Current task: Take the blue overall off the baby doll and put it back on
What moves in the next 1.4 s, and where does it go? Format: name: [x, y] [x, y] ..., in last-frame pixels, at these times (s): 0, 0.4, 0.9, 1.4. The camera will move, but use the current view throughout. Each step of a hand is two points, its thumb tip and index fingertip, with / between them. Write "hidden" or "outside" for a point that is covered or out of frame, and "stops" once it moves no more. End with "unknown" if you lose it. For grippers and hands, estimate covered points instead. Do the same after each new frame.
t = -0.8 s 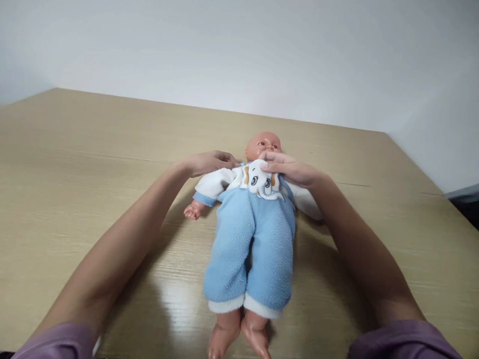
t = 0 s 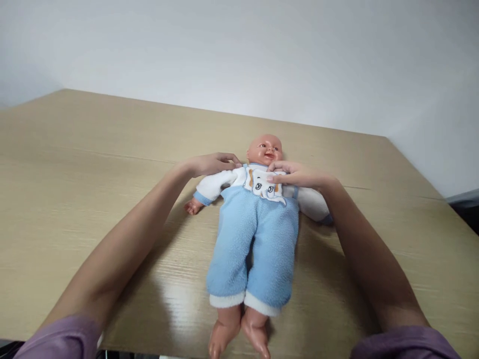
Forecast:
left hand: [245, 170]/[241, 170] [235, 160]/[230, 162] [294, 186]/[289, 182] [297, 191]/[298, 185]
right hand: [266, 180]/[268, 180] [299, 199]/[301, 188] [319, 220]/[325, 198] [326, 195]/[337, 179]

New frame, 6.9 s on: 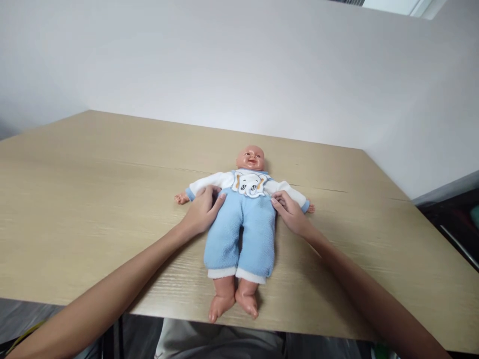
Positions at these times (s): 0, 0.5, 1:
left hand: [224, 194]/[222, 195] [222, 188]/[219, 191] [274, 192]/[273, 182]
right hand: [272, 199]/[272, 202] [278, 203]/[280, 202] [293, 207]/[300, 200]

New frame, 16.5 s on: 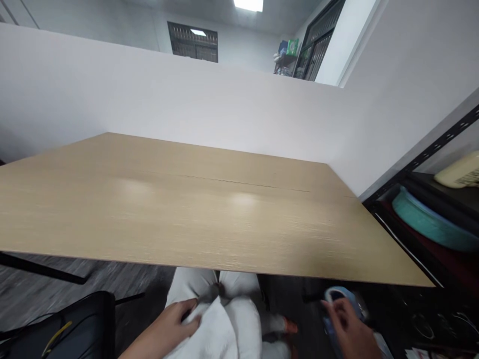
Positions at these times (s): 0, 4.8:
baby doll in white top: [221, 334] [236, 236]
left hand: [201, 318]/[201, 320] [230, 168]/[243, 167]
right hand: [326, 304]/[333, 316] [267, 207]/[263, 224]

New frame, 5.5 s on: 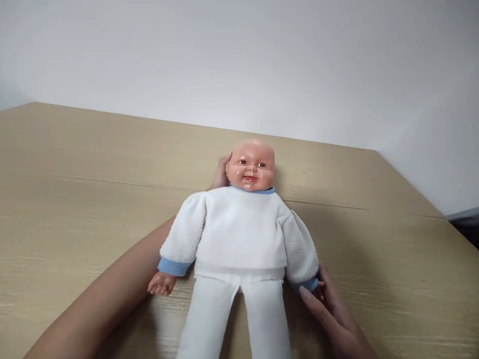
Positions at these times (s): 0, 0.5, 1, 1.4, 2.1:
baby doll in white top: [240, 263] [238, 249] [239, 242] stops
right hand: [303, 281]/[299, 255] [295, 288]/[304, 251] stops

